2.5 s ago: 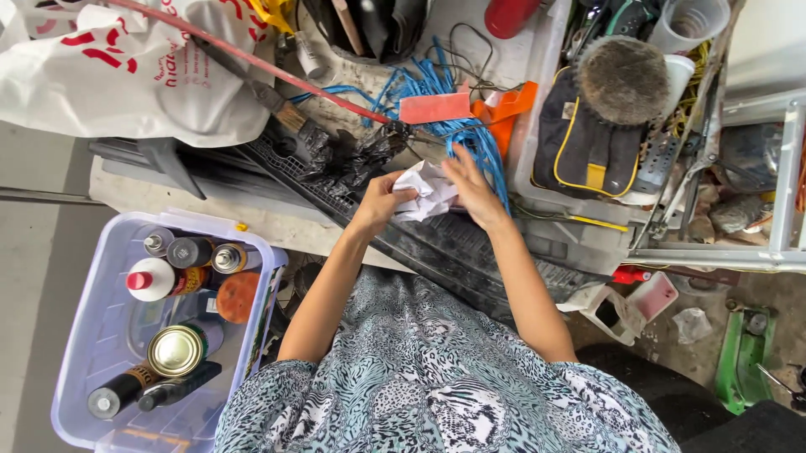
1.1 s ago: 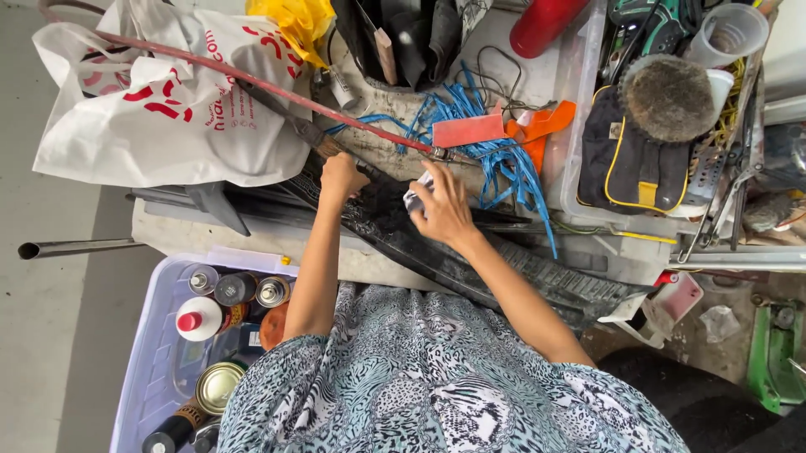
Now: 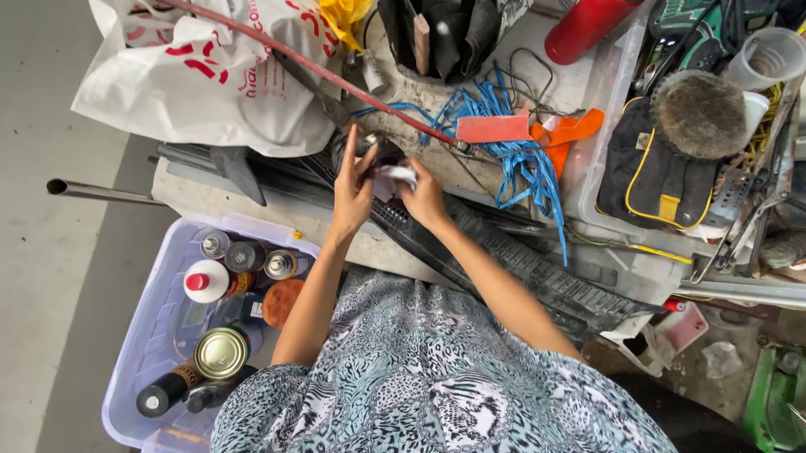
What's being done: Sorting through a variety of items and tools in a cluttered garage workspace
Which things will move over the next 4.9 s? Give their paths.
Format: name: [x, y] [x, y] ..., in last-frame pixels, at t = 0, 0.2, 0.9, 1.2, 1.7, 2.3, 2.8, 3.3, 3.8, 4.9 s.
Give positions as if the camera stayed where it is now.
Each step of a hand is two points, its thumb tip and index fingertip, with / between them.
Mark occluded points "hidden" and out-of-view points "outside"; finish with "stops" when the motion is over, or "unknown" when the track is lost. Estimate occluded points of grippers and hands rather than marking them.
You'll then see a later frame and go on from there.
small black plastic bag: [371, 161] [389, 142] [403, 177] [401, 187] [366, 186] stops
worn paintbrush: [324, 98] [324, 98] [324, 98] [324, 98] [323, 108] [523, 144] [804, 195] [744, 154] [752, 151] [752, 151]
left hand: [368, 182]/[353, 130] [380, 202]/[371, 148] [380, 208]/[374, 156] [389, 195]/[397, 171] [338, 186]/[338, 177] [419, 169]/[439, 147] [682, 255]/[682, 237] [593, 232]/[588, 206] [496, 191]/[487, 175] [427, 173]/[422, 159]
right hand: [402, 179]/[404, 166] [402, 161]/[398, 154] [399, 191]/[400, 181] [416, 194]/[405, 188] [339, 142]/[350, 110] [503, 190]/[509, 149] [722, 222]/[757, 205] [726, 190]/[736, 178] [506, 183]/[557, 152] [502, 156]/[510, 138]

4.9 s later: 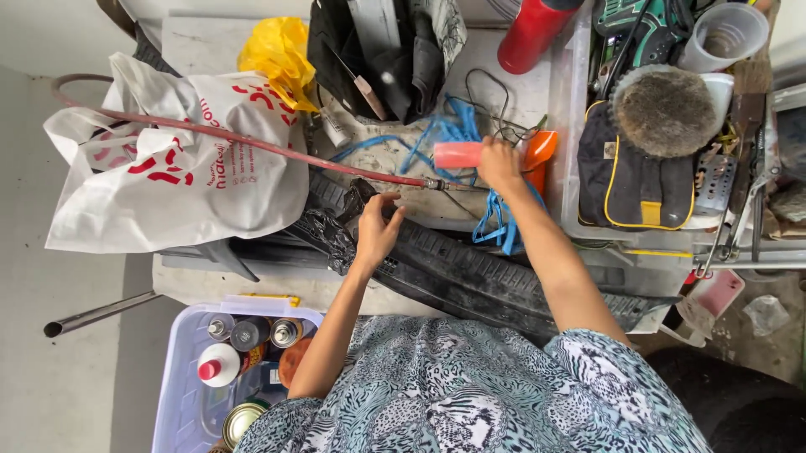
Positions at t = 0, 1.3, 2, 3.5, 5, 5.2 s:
bundle of blue plastic straps: [476, 157] [379, 177] [349, 159] [311, 153] [429, 181] [431, 183]
tangled thin grey cord: [491, 103] [491, 103] [466, 147] [560, 97] [461, 117] [461, 117]
pink rectangular reflector: [461, 155] [490, 148] stops
left hand: [401, 207]/[394, 193] [400, 205]/[411, 171] [376, 165]/[380, 169] [342, 181]/[327, 162] [417, 179]/[416, 156] [422, 173]/[432, 140]
right hand: [481, 163]/[485, 144] [444, 210]/[439, 147] [519, 128]/[538, 87] [688, 92]/[690, 82] [429, 200]/[434, 152] [421, 215]/[426, 139]

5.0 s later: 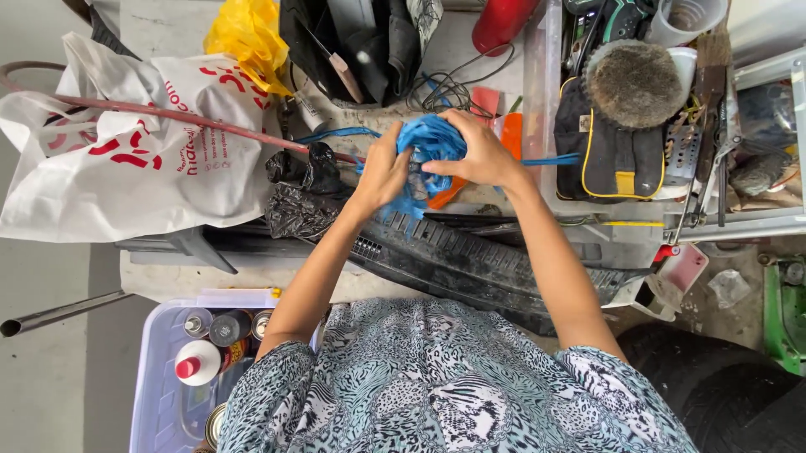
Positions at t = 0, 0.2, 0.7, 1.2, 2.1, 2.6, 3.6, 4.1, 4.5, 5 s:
bundle of blue plastic straps: [426, 154] [429, 154] [464, 150] [533, 146] [460, 114] [614, 71] [496, 138] [318, 197] [276, 357] [331, 394]
round orange pad: [279, 359] [279, 359] [279, 359] [279, 359] [279, 359] [279, 359] [279, 359] [279, 359] [279, 359] [302, 379]
left hand: [413, 155]/[411, 132] [418, 147]/[427, 113] [402, 138]/[421, 118] [364, 122]/[362, 113] [442, 88]/[442, 83] [436, 159]/[435, 163] [464, 153]/[455, 127] [340, 261]/[246, 227] [264, 425]/[235, 406] [313, 425]/[311, 415]
right hand: [426, 171]/[431, 123] [420, 186]/[422, 111] [447, 141]/[447, 132] [524, 118]/[527, 121] [428, 126]/[438, 107] [610, 36]/[596, 70] [464, 138]/[480, 110] [288, 240]/[289, 230] [263, 409]/[254, 398] [328, 406]/[314, 398]

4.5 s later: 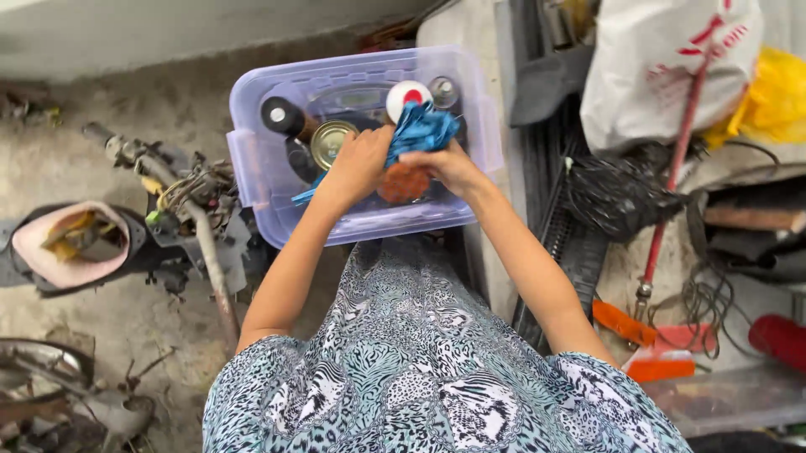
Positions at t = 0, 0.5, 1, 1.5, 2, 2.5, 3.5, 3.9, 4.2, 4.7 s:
bundle of blue plastic straps: [416, 136] [361, 190] [356, 184] [328, 167] stops
black-handled scissors: hidden hidden hidden hidden hidden hidden hidden [634, 336] [619, 299] [564, 212]
black pouch with yellow trim: [756, 404] [756, 404] [756, 404] [756, 404] [756, 404] [705, 400] [709, 393] [709, 386] [705, 392] [674, 400]
round orange pad: [404, 182] [384, 164] [381, 157] [375, 152] stops
left hand: [381, 163]/[391, 126] [341, 190]/[347, 184] [332, 195]/[332, 188] [525, 154]/[536, 135] [696, 368]/[734, 365] [718, 417]/[750, 398] [690, 382]/[747, 377] [683, 363]/[676, 355] [641, 333]/[653, 335] [567, 260]/[580, 247]
right hand: [406, 158]/[404, 142] [373, 201]/[370, 183] [371, 181]/[366, 169] [550, 192]/[578, 172] [764, 420]/outside [694, 450]/outside outside outside outside [589, 288]/[602, 266]

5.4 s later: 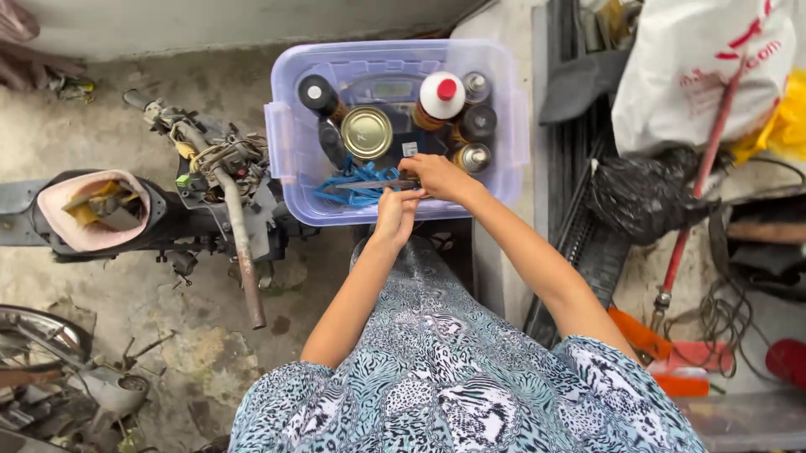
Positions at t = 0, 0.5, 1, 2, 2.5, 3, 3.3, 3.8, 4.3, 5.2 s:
small black plastic bag: [649, 193] [649, 193] [659, 90] [647, 162] [663, 152] [649, 99] stops
black-handled scissors: [388, 184] [375, 173] [364, 163] [364, 163] [364, 163] [364, 163] [364, 163] [364, 163] [364, 163] hidden
grey cylindrical capacitor with black lead: [731, 71] [731, 71] [731, 71] [731, 71] [731, 71] [706, 77] [704, 72] [706, 82] [583, 92] [383, 136]
round orange pad: [418, 140] [401, 151] [426, 138] [426, 138] [426, 138] [426, 138] [426, 138] [426, 138] [426, 138] [422, 129]
left hand: [415, 189]/[397, 172] [373, 149]/[355, 146] [547, 102]/[542, 81] [596, 165]/[630, 154] [590, 167]/[642, 137] [623, 155]/[672, 103] [627, 148]/[674, 95] [632, 102]/[648, 69] [556, 17]/outside [357, 134]/[360, 131]
right hand: [412, 182]/[401, 168] [408, 155]/[398, 142] [594, 136]/[626, 108] [606, 184]/[625, 163] [679, 91]/[722, 84] [669, 80]/[719, 57] [667, 87]/[698, 72] [704, 103]/[729, 101] [581, 120]/[609, 69] [429, 154]/[428, 144]

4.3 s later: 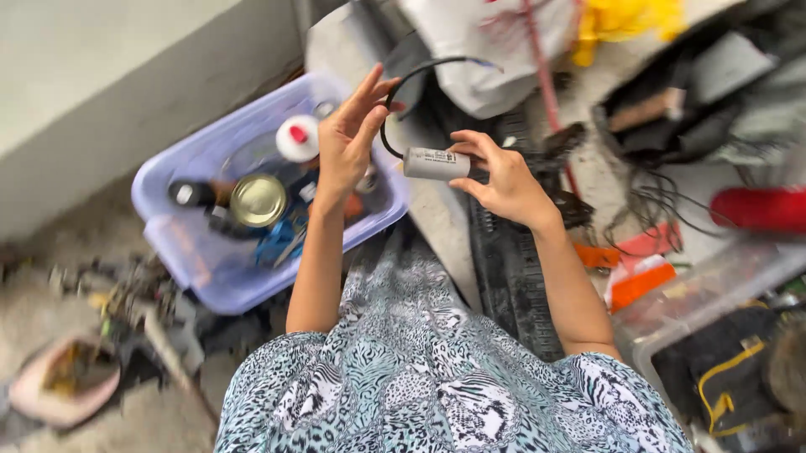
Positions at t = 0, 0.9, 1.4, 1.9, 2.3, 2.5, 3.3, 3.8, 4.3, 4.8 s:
grey cylindrical capacitor with black lead: [437, 164] [294, 235] [294, 235] [294, 235] [294, 235] [294, 235] hidden hidden hidden hidden
white bag with red print: [491, 44] [491, 44] [491, 44] outside outside outside stops
black bag of scrap parts: [699, 91] [699, 91] [699, 91] [699, 91] [699, 91] [699, 91] [628, 55] [632, 41] [645, 42] [670, 58]
tangled thin grey cord: [655, 204] [655, 204] [655, 204] [655, 204] [655, 204] [655, 204] [655, 204] [637, 160] [642, 122] [632, 143]
round orange pad: [351, 204] [334, 211] [323, 186] [323, 186] [323, 186] [323, 186] hidden hidden hidden hidden
left hand: [380, 108]/[374, 68] [279, 232]/[281, 227] [373, 87]/[351, 63] [397, 29]/outside [402, 49]/[400, 33] [450, 20]/outside outside outside outside [617, 8]/outside
right hand: [449, 185]/[455, 132] [354, 228]/[350, 217] [431, 113]/[436, 91] [490, 73]/[492, 68] [599, 19]/outside [767, 58]/outside [599, 163]/[676, 131] [655, 150]/[688, 147] [697, 100]/[687, 118] [705, 105]/[703, 126]

